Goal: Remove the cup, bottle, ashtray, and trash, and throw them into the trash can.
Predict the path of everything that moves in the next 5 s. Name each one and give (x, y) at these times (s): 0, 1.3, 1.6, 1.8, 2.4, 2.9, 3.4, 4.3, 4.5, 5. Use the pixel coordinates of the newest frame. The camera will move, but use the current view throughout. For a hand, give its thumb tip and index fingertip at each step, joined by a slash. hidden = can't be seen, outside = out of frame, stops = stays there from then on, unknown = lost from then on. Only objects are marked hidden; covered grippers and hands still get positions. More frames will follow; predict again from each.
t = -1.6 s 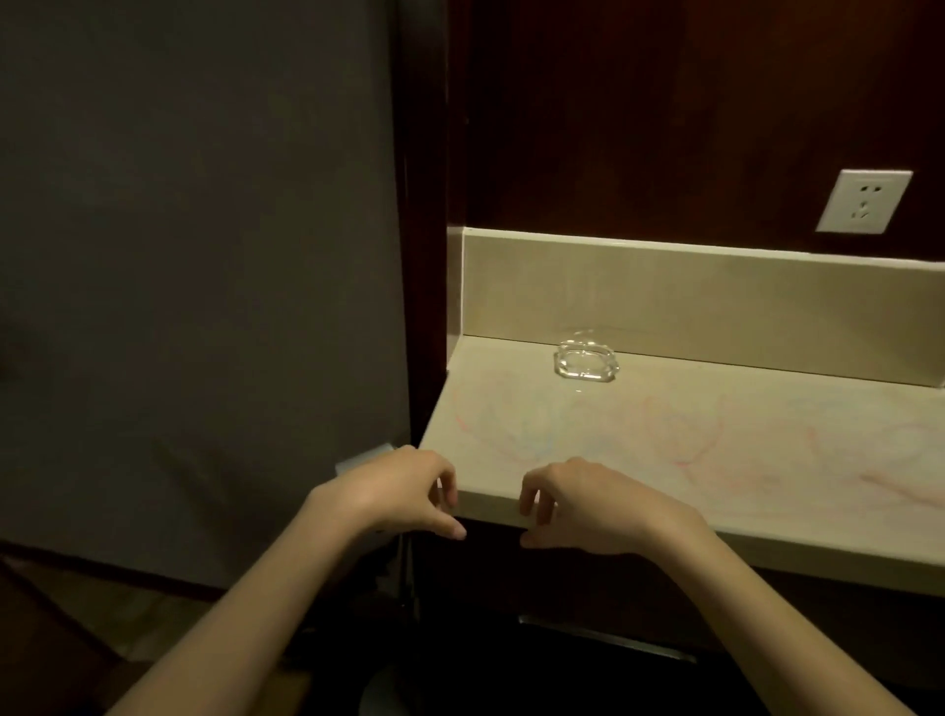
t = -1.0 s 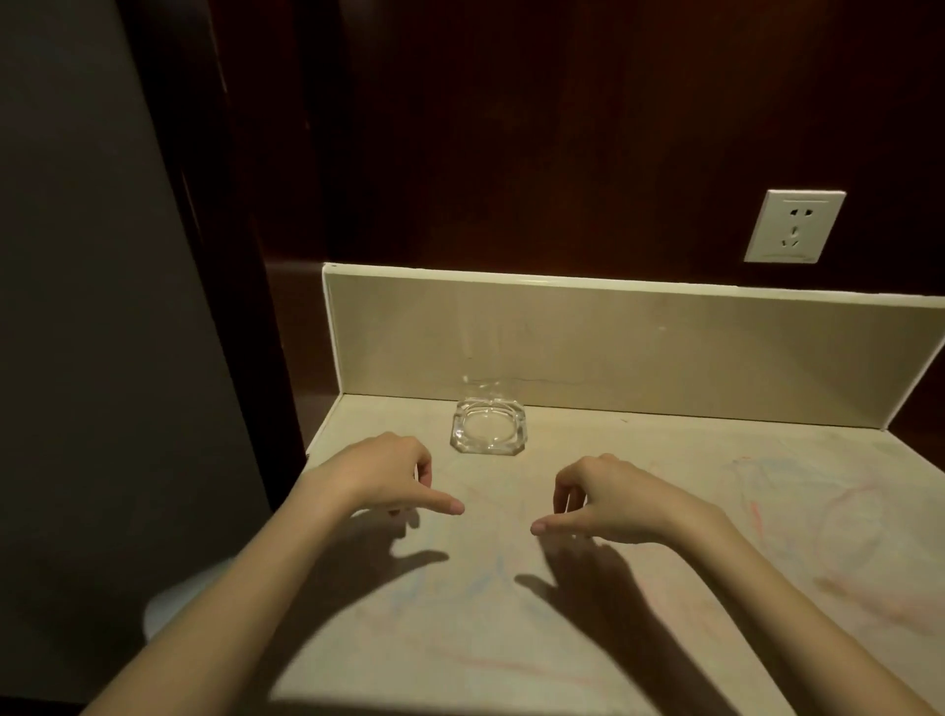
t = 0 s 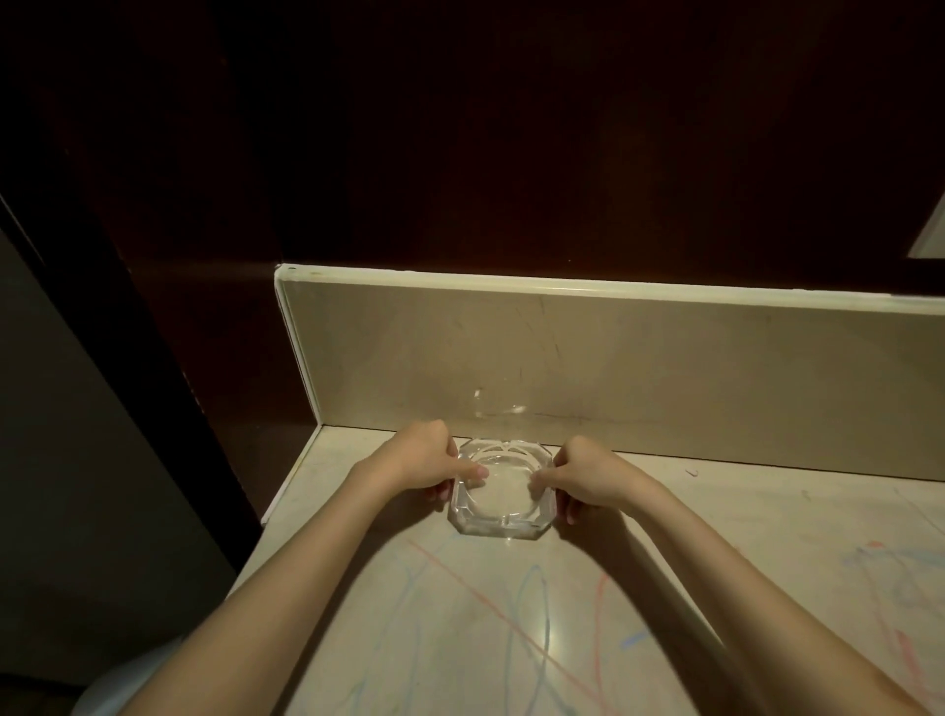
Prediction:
square glass ashtray: (503, 489) outside outside outside outside outside outside stops
left hand: (487, 471)/(444, 487) outside outside outside outside outside outside outside outside outside
right hand: (538, 483)/(544, 503) outside outside outside outside outside outside outside outside outside

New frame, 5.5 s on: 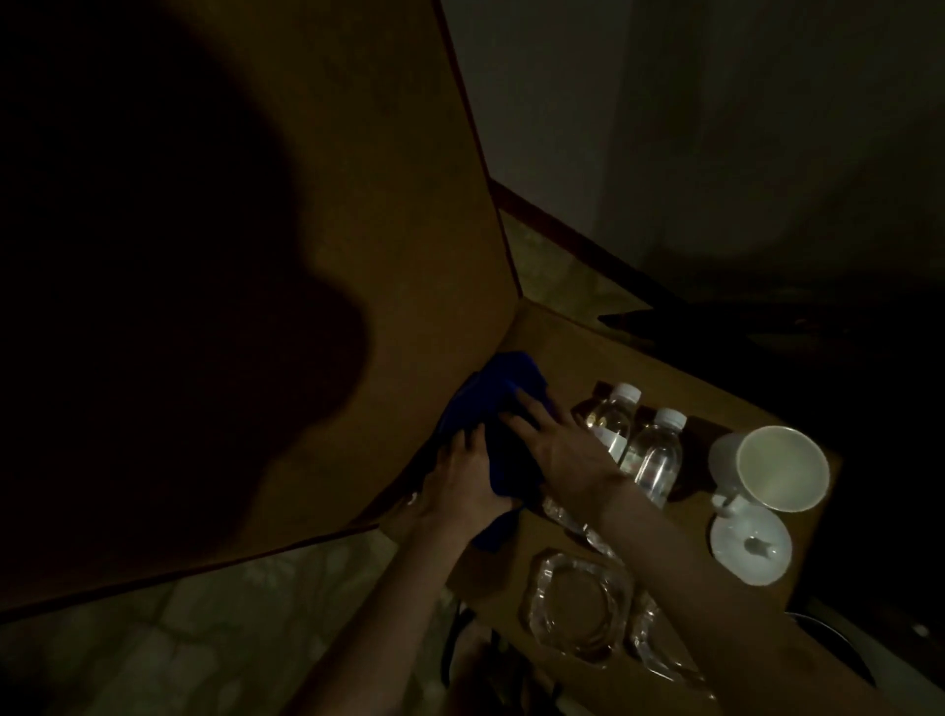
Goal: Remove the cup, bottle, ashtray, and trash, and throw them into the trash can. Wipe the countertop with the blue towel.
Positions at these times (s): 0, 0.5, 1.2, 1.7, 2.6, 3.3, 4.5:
blue towel: (498, 431) (490, 442) (638, 476) hidden hidden hidden hidden
left hand: (521, 492)/(476, 414) (492, 478)/(478, 412) (693, 547)/(692, 334) unknown
right hand: (533, 471)/(499, 399) (515, 458)/(491, 409) (771, 542)/(695, 356) unknown

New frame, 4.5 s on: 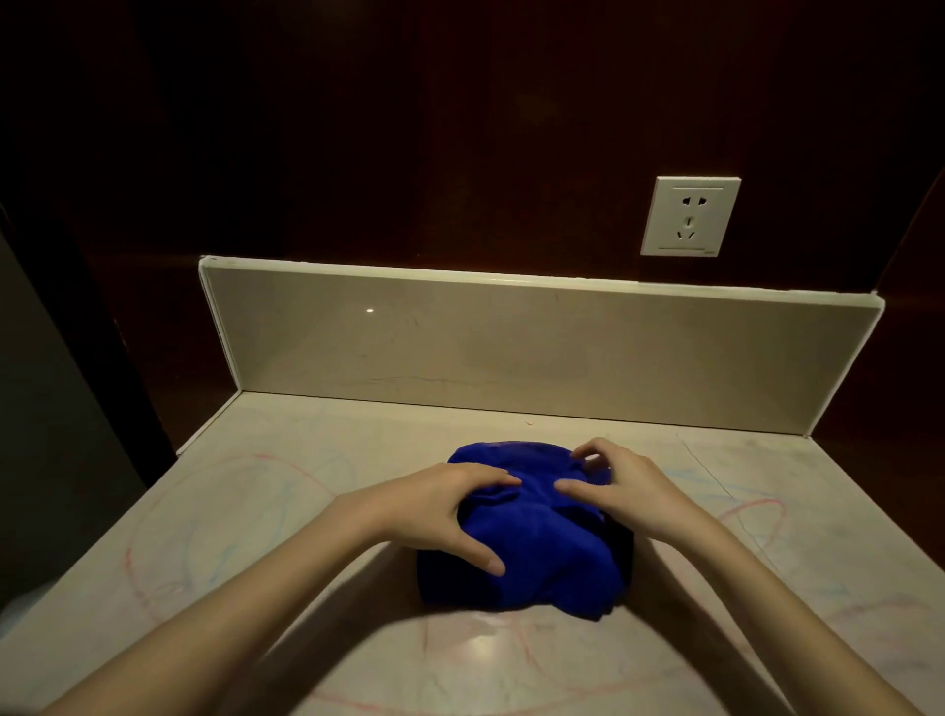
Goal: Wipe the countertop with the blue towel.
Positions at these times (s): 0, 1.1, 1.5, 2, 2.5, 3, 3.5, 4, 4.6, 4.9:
blue towel: (527, 528) (531, 525) (532, 519) (535, 501) (538, 455) (522, 477) (530, 489) (531, 520) (525, 547) (605, 591)
left hand: (505, 559)/(524, 470) (497, 576)/(510, 479) (490, 555)/(510, 494) (504, 522)/(522, 456) (499, 426)/(499, 405) (480, 423)/(479, 407) (506, 470)/(486, 456) (513, 532)/(533, 463) (513, 585)/(540, 485) (592, 638)/(611, 515)
right hand: (551, 484)/(565, 459) (571, 598)/(554, 513) (575, 573)/(557, 496) (587, 503)/(574, 466) (591, 454)/(593, 417) (561, 436)/(569, 417) (564, 498)/(578, 460) (565, 535)/(547, 479) (543, 579)/(533, 492) (626, 625)/(614, 531)

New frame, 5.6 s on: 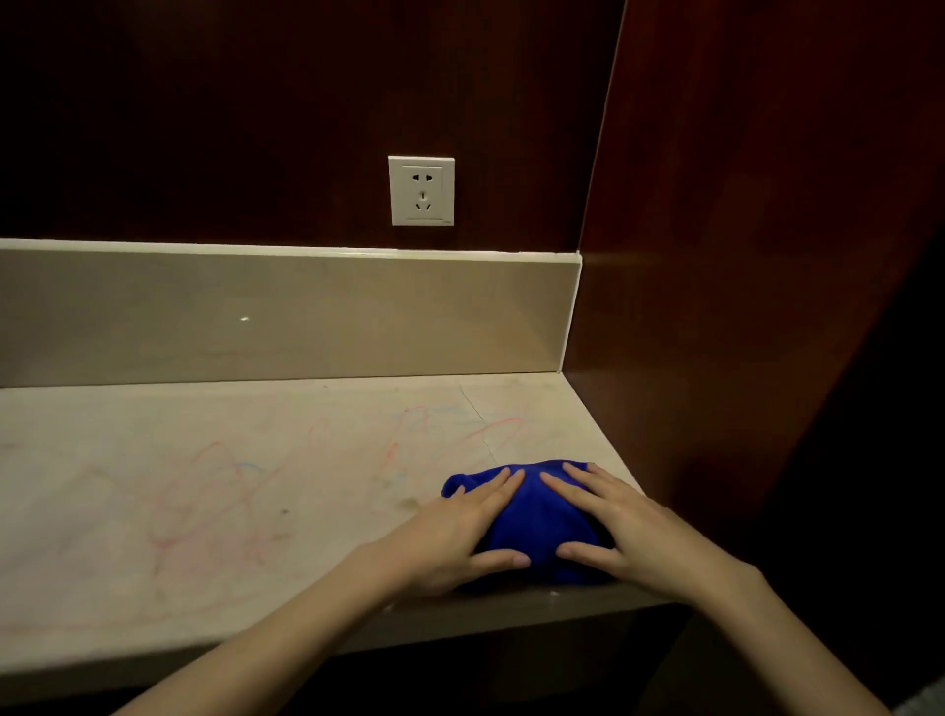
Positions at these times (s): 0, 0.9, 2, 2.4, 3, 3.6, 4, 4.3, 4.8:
blue towel: (534, 518) (525, 451) (522, 390) (542, 444) (575, 544) (515, 443) (509, 393) (509, 385) (508, 406)
left hand: (531, 557)/(530, 464) (516, 464)/(518, 404) (519, 397)/(519, 362) (540, 456)/(539, 410) (576, 568)/(569, 483) (509, 447)/(509, 399) (503, 395)/(501, 359) (504, 384)/(501, 351) (502, 412)/(501, 377)
right hand: (550, 550)/(538, 465) (541, 460)/(531, 405) (536, 399)/(527, 361) (559, 454)/(543, 409) (593, 559)/(566, 483) (533, 442)/(518, 400) (521, 395)/(512, 361) (524, 388)/(513, 356) (521, 414)/(514, 376)

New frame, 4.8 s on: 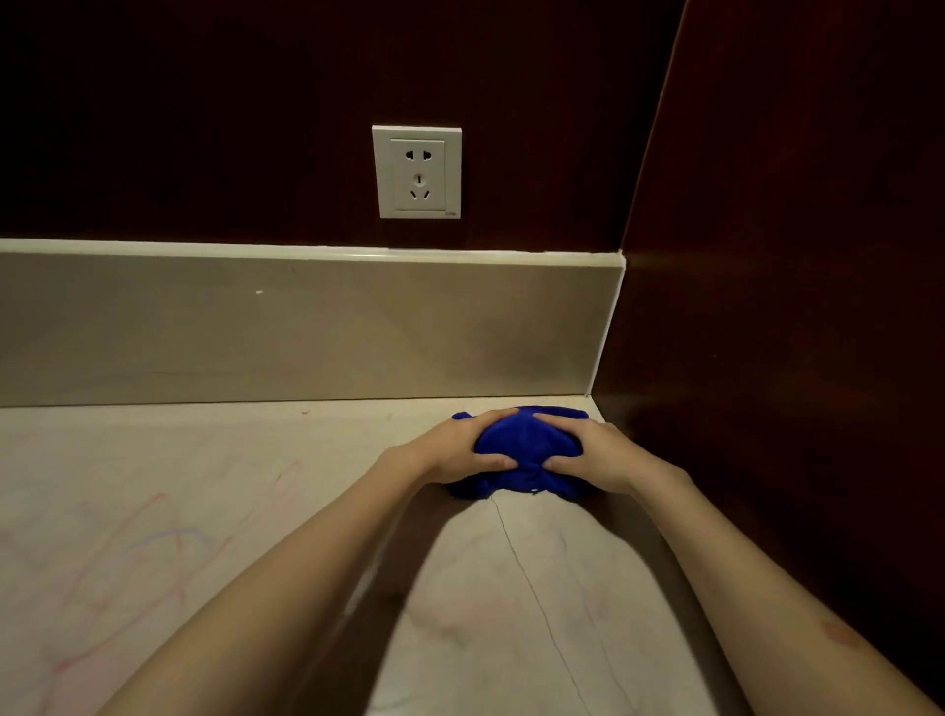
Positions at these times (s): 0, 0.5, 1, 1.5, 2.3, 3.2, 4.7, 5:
blue towel: (524, 450) (517, 606) (521, 715) (465, 538) (449, 420) (416, 552) (386, 467) (388, 423)
left hand: (516, 461)/(516, 410) (505, 632)/(515, 537) outside/(512, 614) (451, 557)/(464, 473) (436, 424)/(447, 377) (396, 586)/(415, 493) (368, 481)/(387, 418) (371, 434)/(389, 381)
right hand: (540, 463)/(532, 410) (542, 640)/(525, 543) outside/(517, 614) (488, 550)/(474, 476) (462, 425)/(458, 380) (426, 584)/(434, 494) (396, 475)/(398, 415) (398, 428)/(402, 380)

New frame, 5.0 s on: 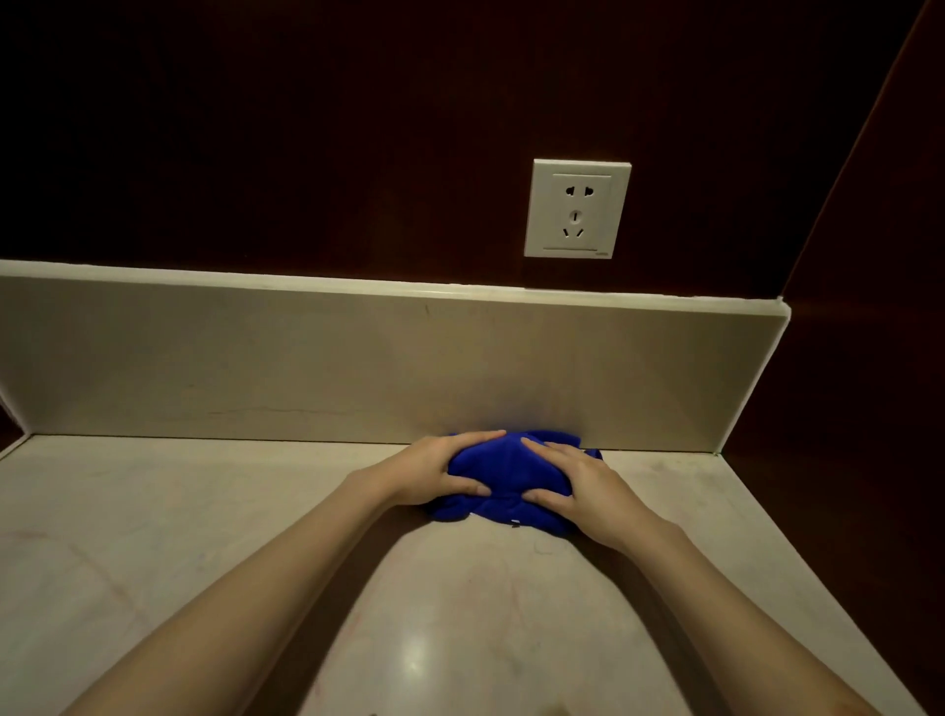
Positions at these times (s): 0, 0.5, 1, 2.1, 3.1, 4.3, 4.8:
blue towel: (508, 478) (505, 482) (501, 555) outside (422, 509) (385, 601) outside
left hand: (490, 490)/(505, 430) (496, 500)/(506, 436) (479, 584)/(494, 499) outside (401, 521)/(427, 458) (361, 626)/(390, 530) outside
right hand: (522, 486)/(522, 430) (521, 497)/(522, 434) (514, 585)/(515, 498) outside (439, 514)/(442, 452) (392, 627)/(408, 529) outside

